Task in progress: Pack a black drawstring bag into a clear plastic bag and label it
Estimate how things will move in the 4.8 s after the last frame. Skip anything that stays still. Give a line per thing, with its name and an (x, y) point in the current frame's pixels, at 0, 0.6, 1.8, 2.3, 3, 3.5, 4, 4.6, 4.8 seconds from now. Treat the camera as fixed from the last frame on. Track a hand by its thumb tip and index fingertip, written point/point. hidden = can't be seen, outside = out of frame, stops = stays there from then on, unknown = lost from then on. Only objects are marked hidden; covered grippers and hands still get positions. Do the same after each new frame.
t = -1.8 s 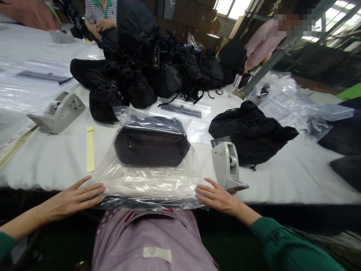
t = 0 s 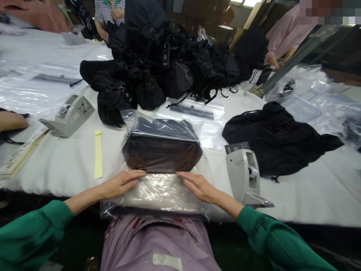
clear plastic bag containing black drawstring bag: (161, 160) (160, 161) (162, 146) (163, 146) (165, 145) (168, 144) (167, 146) (162, 147) (163, 147)
left hand: (138, 182)/(147, 175) (95, 194)/(115, 197) (108, 153)/(111, 156) (117, 143)/(119, 148) (121, 140)/(119, 140) (159, 153)/(154, 132) (166, 144)/(166, 131) (162, 143)/(164, 131) (161, 143)/(162, 129)
right hand: (183, 183)/(175, 175) (222, 191)/(204, 193) (212, 161)/(204, 162) (208, 158)/(202, 163) (208, 152)/(203, 149) (208, 152)/(203, 148) (213, 152)/(209, 151) (250, 171)/(243, 165) (297, 202)/(280, 200)

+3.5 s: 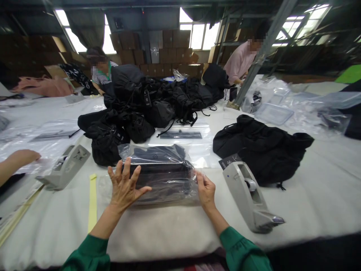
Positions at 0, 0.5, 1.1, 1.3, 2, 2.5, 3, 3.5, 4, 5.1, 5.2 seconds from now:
clear plastic bag containing black drawstring bag: (157, 175) (157, 176) (152, 179) (153, 178) (152, 180) (154, 177) (146, 179) (145, 179) (145, 178) (149, 179) (147, 176)
left hand: (150, 185)/(141, 166) (155, 175)/(152, 162) (152, 175)/(151, 163) (151, 174)/(149, 161) (150, 175)/(149, 162) (153, 173)/(152, 162) (153, 174)/(152, 162) (151, 174)/(151, 162) (151, 173)/(151, 162) (150, 177)/(148, 158) (136, 178)/(136, 158)
right hand: (198, 174)/(194, 171) (203, 173)/(201, 171) (237, 186)/(231, 181) (294, 210)/(282, 212) (289, 236)/(290, 243) (268, 246)/(267, 249) (176, 179)/(179, 183) (173, 171)/(175, 173) (167, 173)/(173, 171) (165, 177)/(157, 162) (167, 175)/(160, 160)

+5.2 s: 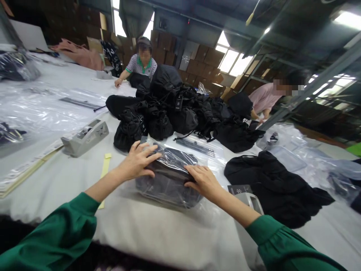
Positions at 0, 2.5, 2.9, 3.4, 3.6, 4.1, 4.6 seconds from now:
clear plastic bag containing black drawstring bag: (168, 177) (170, 179) (168, 179) (161, 178) (162, 176) (161, 176) (159, 177)
left hand: (157, 175)/(164, 156) (147, 171)/(149, 155) stops

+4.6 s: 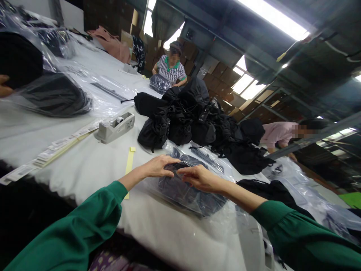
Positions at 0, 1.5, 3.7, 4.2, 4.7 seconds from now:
clear plastic bag containing black drawstring bag: (191, 185) (195, 187) (198, 185) (199, 183) (204, 185)
right hand: (184, 180)/(178, 180) (193, 172)/(199, 154) (183, 177)/(185, 156) (190, 168)/(185, 157) (225, 181)/(221, 166)

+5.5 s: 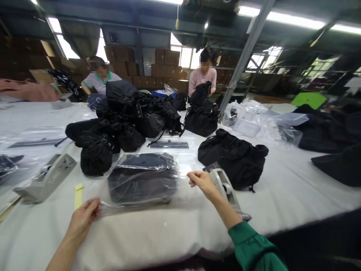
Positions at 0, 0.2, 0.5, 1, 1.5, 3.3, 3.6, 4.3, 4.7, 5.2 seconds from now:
clear plastic bag containing black drawstring bag: (144, 179) (145, 180) (144, 177) (144, 176) (143, 153) hidden (148, 194) stops
yellow label backing strip: (78, 199) (78, 199) (78, 199) (78, 199) (78, 199) (76, 209) (86, 182) (105, 206) (117, 204) (122, 204)
white barcode label: hidden hidden hidden hidden hidden hidden hidden (104, 223) (117, 222) (121, 222)
left hand: (104, 199)/(101, 200) (94, 192)/(99, 194) (104, 217)/(110, 213) (135, 194)/(128, 191) (130, 161)/(114, 137) (79, 167)/(78, 167) (82, 181)/(78, 173) (104, 234)/(105, 199) (117, 224)/(122, 214) (120, 221)/(122, 231)
right hand: (187, 173)/(185, 176) (183, 169)/(181, 172) (168, 170)/(171, 153) (148, 168)/(148, 159) (153, 171)/(151, 164) unknown

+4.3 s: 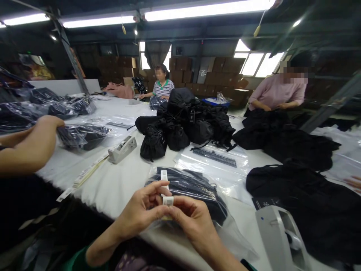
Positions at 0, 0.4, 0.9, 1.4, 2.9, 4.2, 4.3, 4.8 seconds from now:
yellow label backing strip: (165, 188) (172, 191) (175, 193) (173, 191) (172, 232) (164, 219) (163, 219) (116, 189)
white barcode label: (168, 200) (174, 206) (176, 207) (179, 206) (180, 214) (169, 203) (169, 202) (177, 189)
left hand: (167, 209)/(168, 183) (175, 207)/(176, 201) (175, 206)/(175, 215) (175, 207)/(175, 192) (181, 218)/(182, 220) (166, 209)/(156, 225) (165, 210)/(157, 224) (125, 176)/(123, 176)
right hand: (167, 206)/(164, 207) (179, 213)/(183, 198) (178, 208)/(174, 208) (177, 208)/(175, 205) (177, 215)/(176, 211) (167, 204)/(165, 202) (167, 202)/(165, 200) (180, 191)/(175, 185)

